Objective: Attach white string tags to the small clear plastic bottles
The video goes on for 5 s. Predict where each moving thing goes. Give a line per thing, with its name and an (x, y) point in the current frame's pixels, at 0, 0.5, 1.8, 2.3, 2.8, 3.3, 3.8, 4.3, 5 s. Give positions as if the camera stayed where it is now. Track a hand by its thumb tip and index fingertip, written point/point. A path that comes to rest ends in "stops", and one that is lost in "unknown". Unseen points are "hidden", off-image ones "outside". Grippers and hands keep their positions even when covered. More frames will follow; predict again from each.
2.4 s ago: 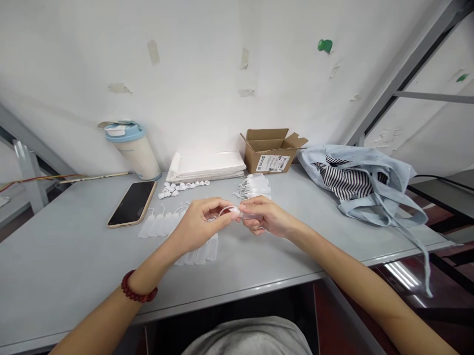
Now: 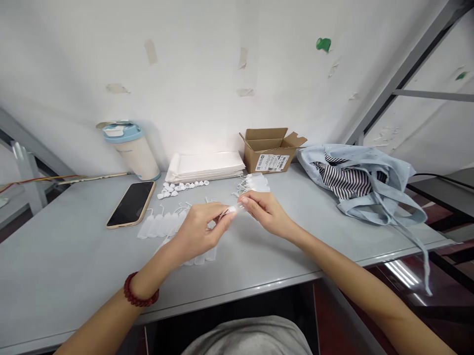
small clear bottle with white cap and string: (237, 208) (238, 205) (263, 170) (257, 177) stops
small clear bottle with string: (211, 253) (211, 253) (211, 253) (211, 253) (211, 253) (212, 253) (212, 250) (222, 223) (230, 209)
small white cap: hidden hidden hidden hidden hidden (177, 190) (179, 189) (195, 188) (220, 204)
left hand: (234, 214)/(226, 231) (233, 205)/(232, 223) (187, 184)/(188, 179) (172, 185)/(176, 186) (178, 194)/(176, 197) (180, 193)/(179, 194) (181, 192)/(180, 194) (200, 188)/(197, 193) (225, 205)/(221, 203)
right hand: (241, 198)/(244, 212) (244, 204)/(237, 202) (264, 172)/(263, 168) (264, 171)/(262, 169) (215, 236)/(212, 231) (207, 272)/(207, 245) (207, 278)/(216, 235) (219, 238)/(218, 207) (233, 214)/(222, 197)

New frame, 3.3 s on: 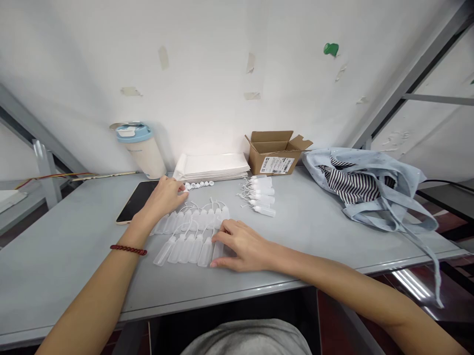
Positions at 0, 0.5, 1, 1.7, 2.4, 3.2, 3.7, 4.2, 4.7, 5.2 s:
small clear bottle with string: (218, 251) (218, 249) (228, 222) (236, 209) (237, 207) (238, 207) stops
small white cap: (183, 189) (185, 188) (202, 188) (225, 204) (228, 205) (229, 206) (232, 208) stops
left hand: (186, 192)/(184, 194) (187, 191)/(186, 193) (206, 188)/(203, 193) (230, 205)/(226, 203) (229, 207)/(233, 205) (232, 203)/(230, 214) (236, 210)/(235, 220) (235, 204)/(229, 223) (233, 199)/(229, 221) (236, 208)/(230, 223)
right hand: (211, 270)/(212, 244) (211, 276)/(220, 235) (224, 238)/(223, 207) (237, 214)/(227, 197) (234, 216)/(231, 201) (237, 213)/(232, 196) (240, 211)/(240, 203) (236, 215)/(237, 205) (240, 211)/(237, 203) (242, 200)/(244, 211)

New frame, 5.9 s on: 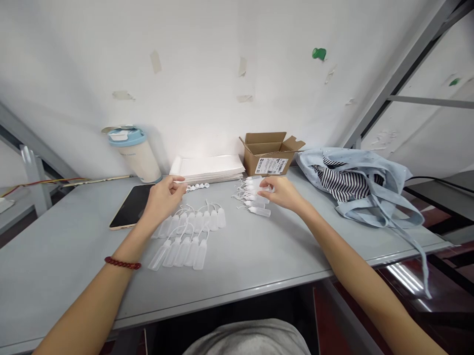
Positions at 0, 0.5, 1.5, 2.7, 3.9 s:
small clear bottle with string: (200, 256) (200, 256) (200, 255) (231, 207) (231, 210)
small white cap: hidden hidden (171, 192) (221, 204) (225, 208)
left hand: (189, 185)/(188, 181) (168, 186)/(169, 186) (171, 195)/(169, 196) (224, 207)/(219, 208) (229, 205)/(224, 220)
right hand: (260, 192)/(260, 190) (258, 192)/(257, 191) (190, 290)/(202, 241) (232, 213)/(221, 202) (234, 209)/(223, 204)

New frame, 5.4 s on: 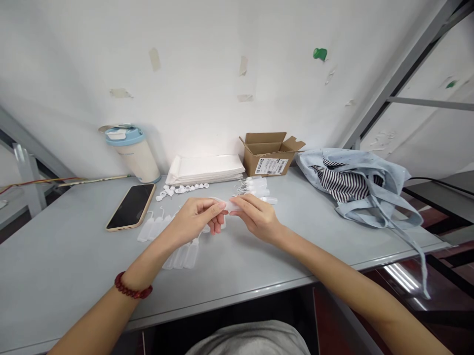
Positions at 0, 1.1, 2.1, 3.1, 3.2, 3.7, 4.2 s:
small clear bottle with string: (233, 207) (264, 187) hidden hidden hidden hidden hidden
small clear bottle with string: (221, 219) (221, 219) (221, 219) (224, 219) (224, 219) (229, 203) (227, 205)
small white cap: (224, 206) (255, 186) hidden hidden hidden hidden hidden
small white cap: hidden hidden hidden (174, 192) (175, 192) (182, 186) (211, 200)
left hand: (227, 203)/(223, 224) (202, 189)/(202, 192) (170, 190)/(170, 189) (174, 194)/(176, 192) (174, 194)/(176, 192) (185, 188)/(183, 184) (214, 200)/(214, 200)
right hand: (235, 209)/(226, 202) (260, 188)/(259, 187) (230, 215)/(228, 215) (224, 220)/(237, 226) (224, 220)/(237, 226) (228, 207)/(235, 210) (227, 211)/(228, 207)

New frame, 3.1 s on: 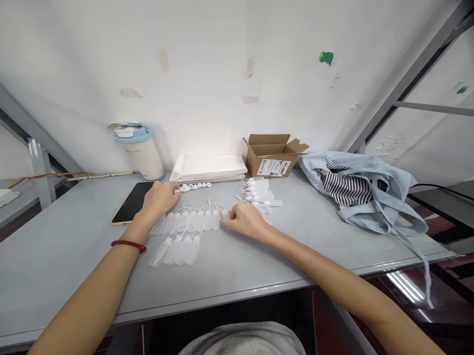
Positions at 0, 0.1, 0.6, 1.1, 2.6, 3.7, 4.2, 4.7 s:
small clear bottle with string: (225, 218) (225, 218) (231, 202) (230, 204) (229, 203) (232, 203) stops
small white cap: (178, 190) (178, 190) (186, 184) (213, 198) (220, 202) (223, 202) (227, 207) (226, 202)
left hand: (177, 192)/(179, 190) (177, 191)/(179, 190) (188, 186)/(186, 182) (216, 199)/(216, 199) (227, 198)/(220, 210) (228, 193)/(224, 216) (232, 210)/(224, 218) (228, 198)/(223, 220)
right hand: (226, 220)/(238, 226) (225, 219)/(238, 225) (230, 206)/(237, 209) (229, 210)/(230, 206) (235, 204)/(228, 200) (238, 205)/(231, 200) (239, 198)/(238, 209) (240, 202)/(234, 199)

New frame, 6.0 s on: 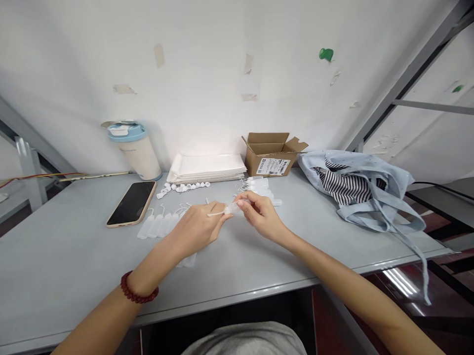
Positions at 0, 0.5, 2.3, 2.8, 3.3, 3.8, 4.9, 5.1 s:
small clear bottle with string: (235, 207) (264, 176) hidden hidden hidden hidden hidden hidden
small clear bottle with string: (214, 222) (214, 222) (214, 221) (222, 218) (224, 218) (228, 210) (230, 204) (230, 204)
small white cap: (227, 210) (257, 176) hidden hidden hidden hidden hidden hidden
small white cap: hidden hidden (169, 193) (186, 187) (206, 196) (215, 197) (220, 202) (220, 203)
left hand: (229, 213)/(220, 223) (211, 194)/(212, 192) (168, 199)/(167, 199) (191, 189)/(184, 190) (211, 197)/(207, 196) (220, 198)/(217, 199) (222, 200)/(220, 206) (224, 205)/(223, 208)
right hand: (237, 200)/(236, 206) (270, 170)/(271, 176) (218, 225)/(212, 220) (222, 217)/(220, 219) (226, 223)/(237, 226) (224, 213)/(232, 214) (232, 205)/(231, 212) (232, 207)/(230, 207)

